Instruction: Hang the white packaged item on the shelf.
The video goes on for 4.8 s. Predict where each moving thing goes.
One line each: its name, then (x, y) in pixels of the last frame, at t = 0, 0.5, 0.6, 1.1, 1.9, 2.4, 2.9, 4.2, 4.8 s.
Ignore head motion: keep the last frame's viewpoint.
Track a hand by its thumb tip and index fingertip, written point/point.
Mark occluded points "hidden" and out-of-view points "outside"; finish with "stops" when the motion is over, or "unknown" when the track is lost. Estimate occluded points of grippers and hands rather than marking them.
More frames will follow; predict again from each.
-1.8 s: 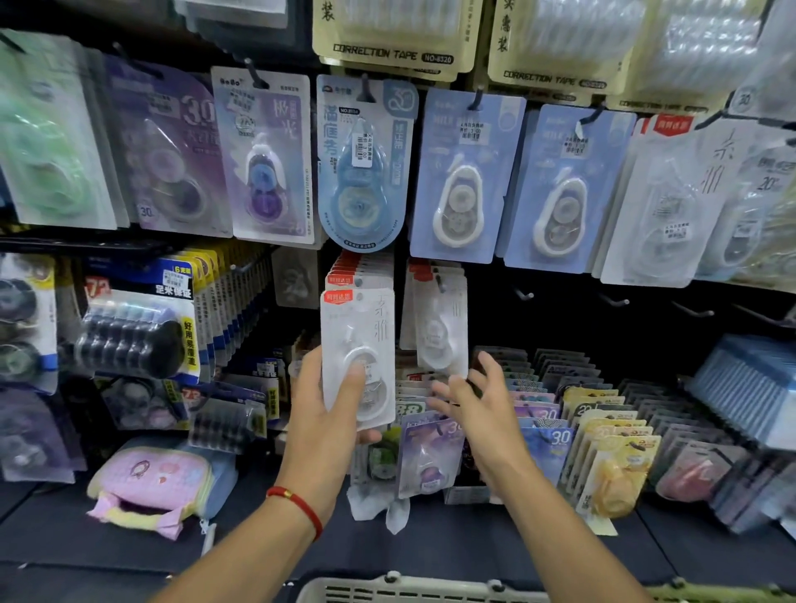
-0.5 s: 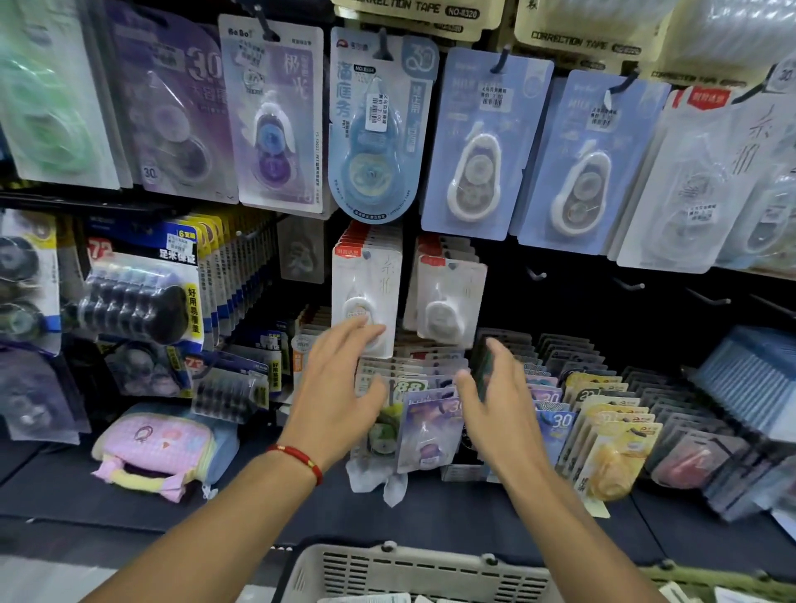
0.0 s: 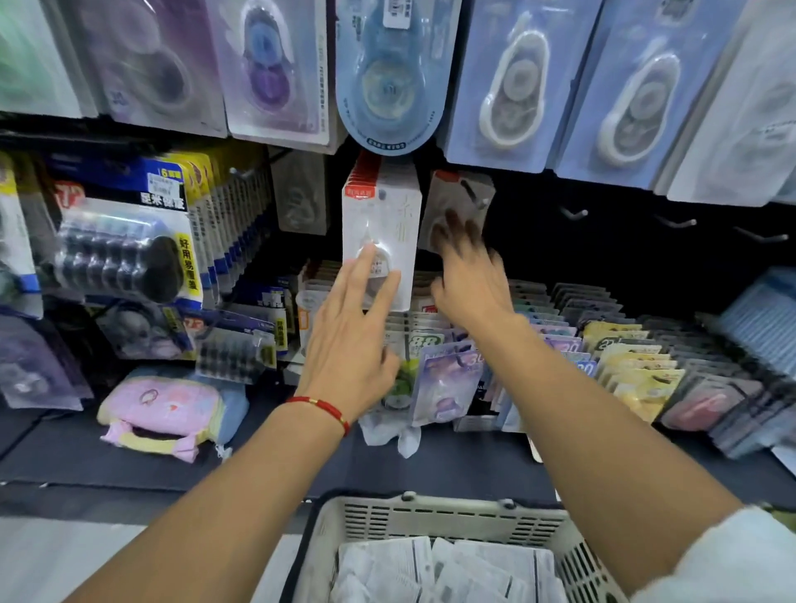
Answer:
white correction tape pack: (455, 214) (448, 233) stops
white correction tape pack: hidden outside outside outside outside outside outside (359, 599) (361, 582)
left hand: (388, 345)/(393, 268) (364, 390)/(375, 326) (357, 435)/(376, 388) outside outside outside/(389, 588) outside outside outside/(391, 567)
right hand: (442, 282)/(439, 228) (479, 352)/(465, 337) (478, 404)/(465, 401) outside outside outside (500, 600)/(493, 579) outside (509, 566)/(512, 576)

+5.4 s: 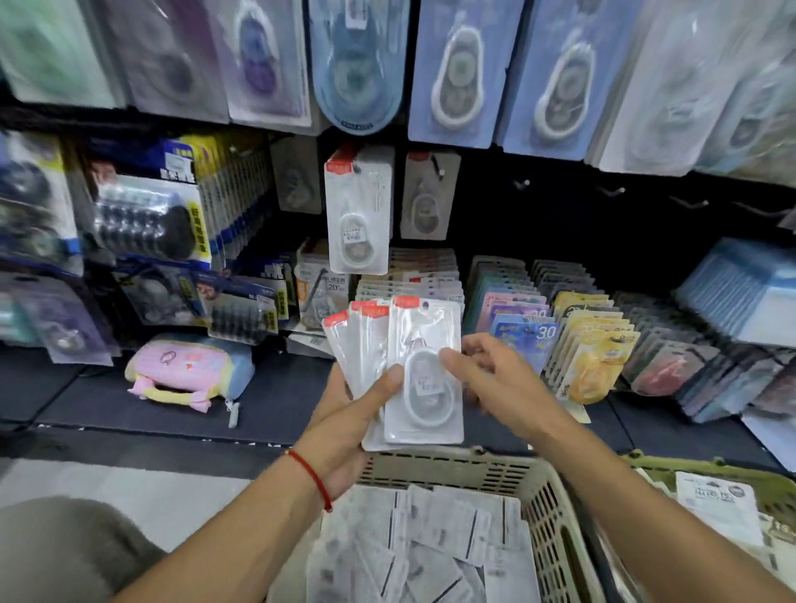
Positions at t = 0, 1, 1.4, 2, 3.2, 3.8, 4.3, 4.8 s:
white correction tape pack: (424, 370) (435, 214) (423, 185) (423, 185) hidden hidden hidden hidden
white correction tape pack: (376, 370) (336, 230) (357, 242) (434, 234) (432, 171) hidden hidden hidden
white correction tape pack: (357, 363) (300, 224) (317, 231) (338, 232) (391, 252) (442, 230) (439, 186) hidden
white correction tape pack: (341, 361) (273, 215) (294, 222) (294, 222) (336, 228) (341, 242) (398, 252) (437, 233)
left hand: (403, 376)/(386, 343) (347, 229)/(308, 201) (373, 243)/(332, 209) (347, 227)/(324, 208) (379, 249)/(369, 224) (351, 257)/(348, 230) (395, 277)/(384, 252) (407, 282)/(403, 234)
right hand: (439, 349)/(448, 347) (453, 224)/(461, 228) (404, 256)/(402, 256) (443, 259)/(447, 244) (395, 286)/(402, 277) (455, 241)/(461, 236) (404, 279)/(405, 269) (447, 244)/(443, 230)

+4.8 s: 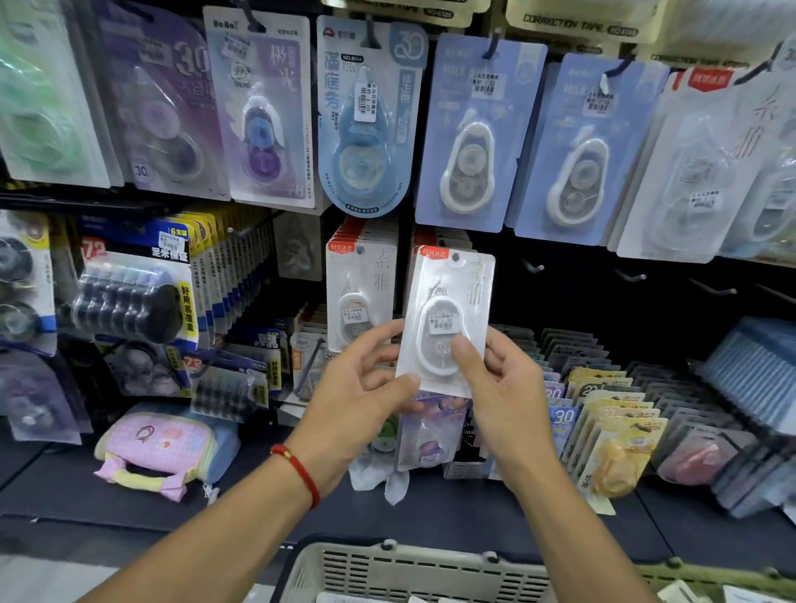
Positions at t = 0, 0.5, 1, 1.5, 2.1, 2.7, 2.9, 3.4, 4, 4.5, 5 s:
white correction tape pack: (445, 321) (445, 305) (431, 278) (428, 271) (442, 332) stops
left hand: (413, 379)/(409, 325) (383, 379)/(388, 335) (367, 383)/(372, 316) (356, 388)/(367, 324) outside outside outside outside outside outside outside/(316, 601)
right hand: (458, 338)/(452, 320) (450, 373)/(474, 344) (420, 335)/(419, 282) (433, 328)/(419, 278) outside outside outside outside (512, 599)/(507, 602) outside outside

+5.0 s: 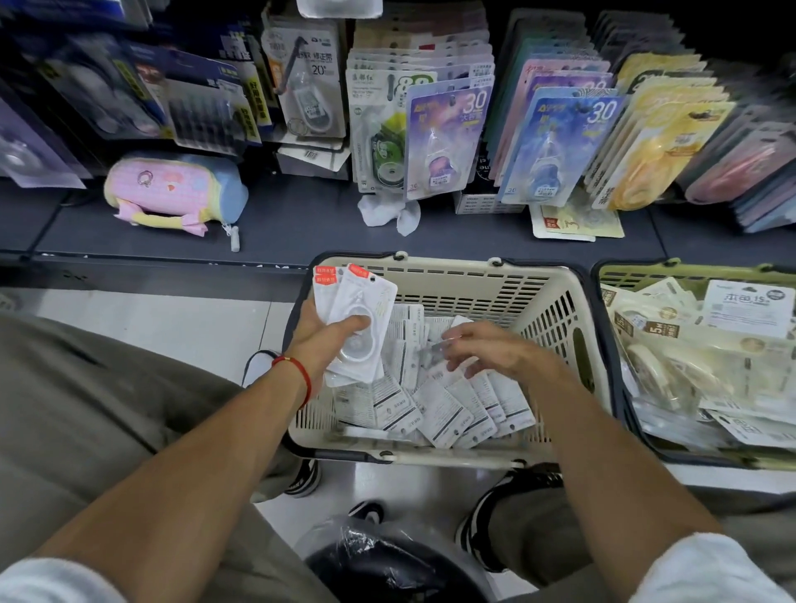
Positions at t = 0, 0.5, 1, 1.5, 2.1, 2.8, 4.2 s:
white correction tape pack: (442, 352) (419, 333) (427, 253) outside outside outside hidden
white correction tape pack: (361, 323) (364, 330) (379, 247) outside outside outside outside
white correction tape pack: (328, 317) (343, 326) (358, 243) outside outside outside outside
left hand: (368, 319)/(340, 294) (393, 316)/(361, 287) (419, 254)/(396, 223) outside outside outside outside
right hand: (443, 351)/(442, 349) (435, 284)/(446, 312) (443, 182)/(458, 229) outside outside outside outside

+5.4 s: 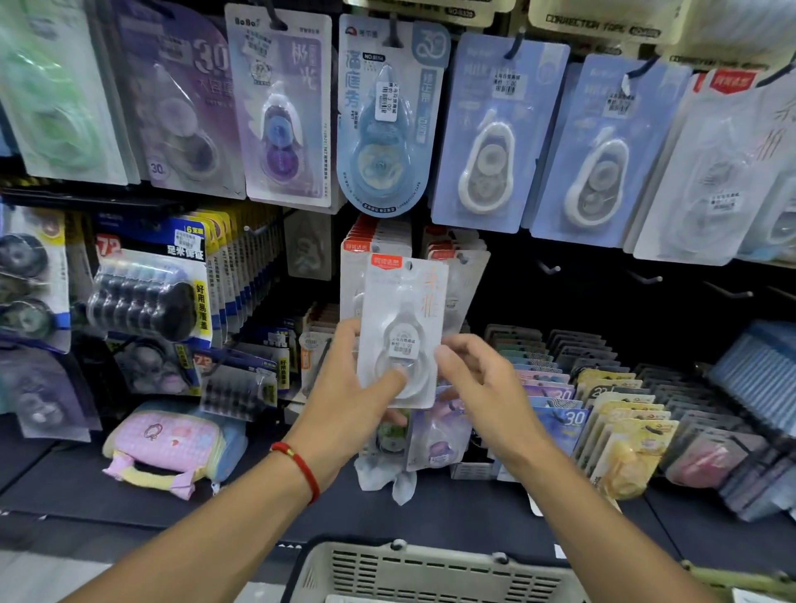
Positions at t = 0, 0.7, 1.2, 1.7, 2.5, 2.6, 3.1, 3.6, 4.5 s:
white correction tape pack: (402, 331) (471, 321) (451, 294) (445, 281) (445, 290) stops
left hand: (406, 366)/(393, 328) (433, 385)/(435, 319) (392, 377)/(403, 322) (373, 395)/(383, 323) outside outside outside outside (329, 591)/(345, 583)
right hand: (435, 348)/(431, 345) (480, 331)/(487, 327) (461, 357)/(482, 320) (442, 345)/(434, 297) outside outside outside outside (469, 576)/(448, 597)

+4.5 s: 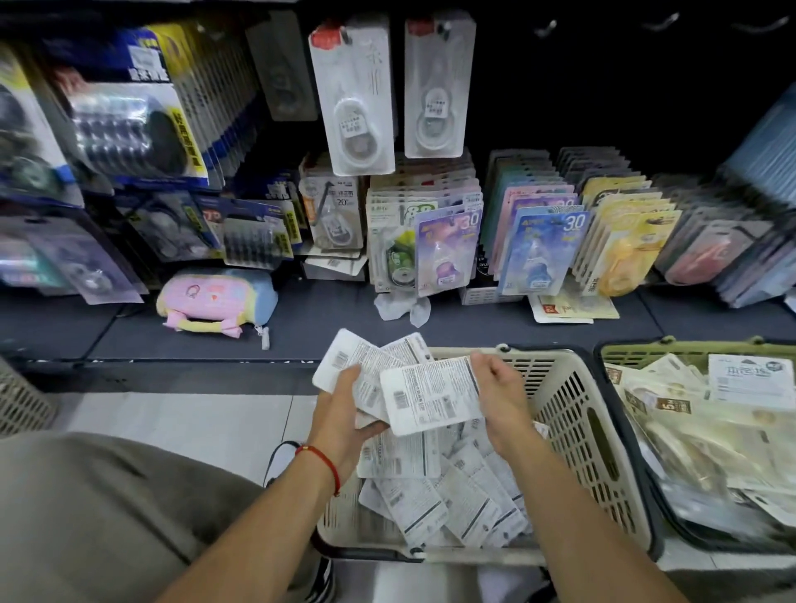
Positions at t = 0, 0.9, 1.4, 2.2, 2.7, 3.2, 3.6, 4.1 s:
white correction tape pack: hidden hidden hidden (414, 436) (427, 377) (466, 303) (451, 215) (453, 161)
bunch of white correction tape packs: (392, 379) (416, 367) (414, 374) (373, 401) (393, 368) (377, 283) (396, 168) (390, 138)
left hand: (359, 368)/(372, 366) (420, 416)/(403, 349) (409, 426)/(391, 349) (386, 436)/(368, 399) (414, 411)/(390, 358) (411, 328)/(389, 278) (438, 222)/(419, 167) (442, 173)/(415, 137)
right hand: (473, 354)/(457, 371) (439, 348)/(449, 334) (441, 373)/(434, 343) (423, 451)/(434, 443) (440, 367)/(444, 356) (465, 256)/(481, 263) (496, 164)/(490, 189) (453, 167)/(467, 142)

